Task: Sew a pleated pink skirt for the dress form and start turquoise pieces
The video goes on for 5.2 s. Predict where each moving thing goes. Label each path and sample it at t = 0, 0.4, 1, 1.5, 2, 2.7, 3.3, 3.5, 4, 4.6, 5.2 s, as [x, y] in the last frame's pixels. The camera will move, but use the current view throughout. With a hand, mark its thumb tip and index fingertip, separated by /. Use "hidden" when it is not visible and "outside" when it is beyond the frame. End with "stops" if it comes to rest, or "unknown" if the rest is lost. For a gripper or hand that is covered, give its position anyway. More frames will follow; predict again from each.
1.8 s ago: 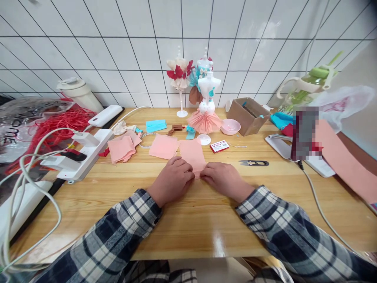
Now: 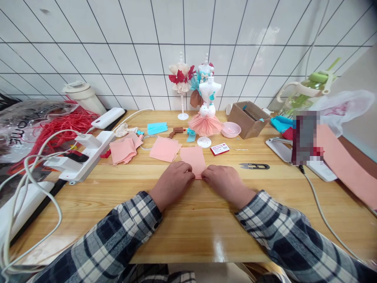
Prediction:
pink fabric piece: [193, 162] [193, 162] [196, 164] [195, 166] [196, 167] [198, 168] [198, 170] [199, 171] [197, 175] [198, 175] [198, 179]

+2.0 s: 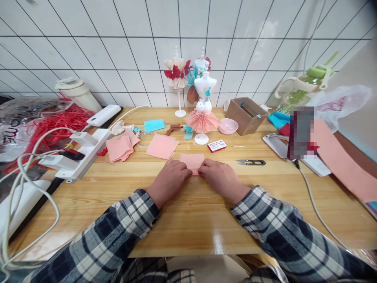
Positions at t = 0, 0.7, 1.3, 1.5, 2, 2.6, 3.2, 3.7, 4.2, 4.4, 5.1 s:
pink fabric piece: [193, 164] [195, 165] [195, 166] [196, 168] [193, 171] [195, 172] [195, 175] [195, 174] [192, 170] [190, 177] [190, 162]
left hand: [190, 174]/[190, 176] [192, 174]/[192, 176] [190, 175]/[191, 176] [190, 174]/[193, 173] [191, 174]/[191, 176] [191, 175]/[191, 176] [189, 174]/[190, 177] [189, 174]/[190, 177] [182, 163]/[182, 158] [185, 163]/[183, 172] [191, 175]/[182, 146]
right hand: [203, 172]/[204, 175] [203, 171]/[203, 173] [202, 172]/[202, 174] [203, 172]/[202, 174] [203, 172]/[202, 175] [201, 171]/[201, 174] [200, 174]/[201, 177] [200, 173]/[201, 177] [209, 167]/[205, 166] [209, 171]/[202, 170] [207, 165]/[205, 165]

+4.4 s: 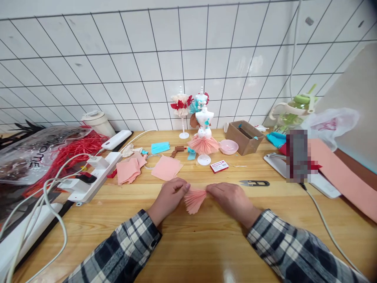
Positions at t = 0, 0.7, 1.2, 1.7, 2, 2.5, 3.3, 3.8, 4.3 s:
pink fabric piece: [195, 200] [195, 184] [194, 185] [193, 189] [192, 192] [201, 196] [200, 199] [198, 203] [194, 203]
left hand: [190, 185]/[188, 194] [197, 198]/[187, 168] [196, 189]/[188, 171] [190, 185]/[186, 169] [185, 180]/[182, 170] [199, 197]/[206, 193] [197, 198]/[201, 201] [195, 205]/[202, 204] [194, 200]/[198, 205]
right hand: [214, 193]/[207, 192] [211, 187]/[209, 187] [210, 190]/[207, 188] [210, 189]/[206, 189] [208, 192]/[205, 190] [206, 197]/[205, 198] [204, 200]/[203, 201] [206, 203]/[205, 205] [214, 185]/[212, 174]

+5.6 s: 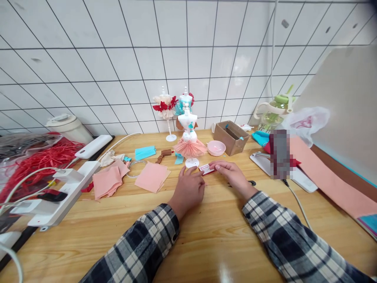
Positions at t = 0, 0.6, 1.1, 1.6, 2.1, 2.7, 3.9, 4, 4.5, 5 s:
pink fabric piece: [201, 179] [192, 189] [196, 191] [196, 193] [194, 191] [201, 199] [195, 193] [195, 194] [188, 211] [192, 210]
left hand: [203, 184]/[205, 186] [195, 185]/[196, 187] [198, 190]/[199, 191] [199, 192]/[202, 193] [196, 187]/[198, 190] [197, 196]/[203, 198] [196, 189]/[198, 194] [197, 192]/[198, 195] [202, 198]/[202, 205] [199, 199]/[201, 202]
right hand: [215, 166]/[211, 169] [199, 190]/[202, 185] [198, 190]/[199, 183] [199, 191]/[201, 189] [197, 191]/[200, 188] [201, 198]/[202, 196] [203, 186]/[199, 183] [200, 188]/[197, 183] [199, 198]/[197, 191] [201, 195]/[202, 196]

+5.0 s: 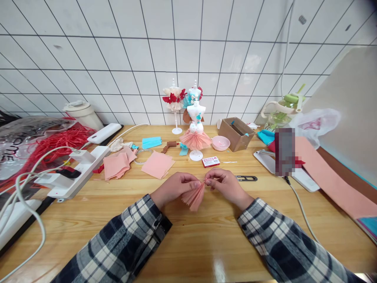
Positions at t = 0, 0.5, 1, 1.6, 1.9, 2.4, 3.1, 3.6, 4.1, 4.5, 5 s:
pink fabric piece: [194, 195] [196, 190] [197, 184] [197, 183] [199, 180] [201, 176] [203, 174] [205, 188] [200, 179] [203, 179] [198, 173]
left hand: [201, 185]/[202, 189] [200, 182]/[198, 182] [193, 172]/[192, 165] [200, 182]/[194, 165] [196, 177]/[194, 164] [205, 185]/[200, 168] [190, 171]/[190, 160] [198, 177]/[200, 177] [203, 186]/[197, 166] [197, 175]/[199, 177] [192, 174]/[193, 172]
right hand: [204, 182]/[204, 183] [203, 180]/[200, 173] [203, 179]/[204, 176] [208, 175]/[206, 173] [211, 171]/[208, 170] [213, 167]/[212, 168] [213, 169]/[212, 169] [210, 173]/[207, 166] [211, 171]/[206, 167] [213, 169]/[212, 171] [210, 170]/[208, 165]

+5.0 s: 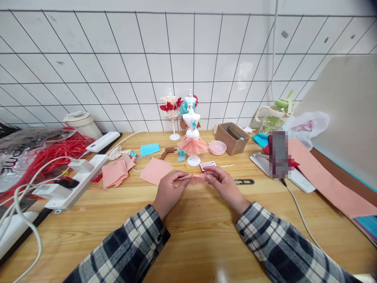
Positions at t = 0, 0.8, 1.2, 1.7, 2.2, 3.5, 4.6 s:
pink fabric piece: [196, 178] [202, 175] [182, 180] [179, 182] stops
left hand: [190, 180]/[191, 178] [207, 184]/[210, 175] [210, 177]/[209, 171] [210, 178]/[208, 171] stops
right hand: [208, 175]/[205, 170] [220, 166]/[215, 164] [212, 163]/[210, 164] [212, 162]/[211, 165] [214, 163]/[211, 163] [221, 160]/[222, 163] [240, 138]/[239, 126]

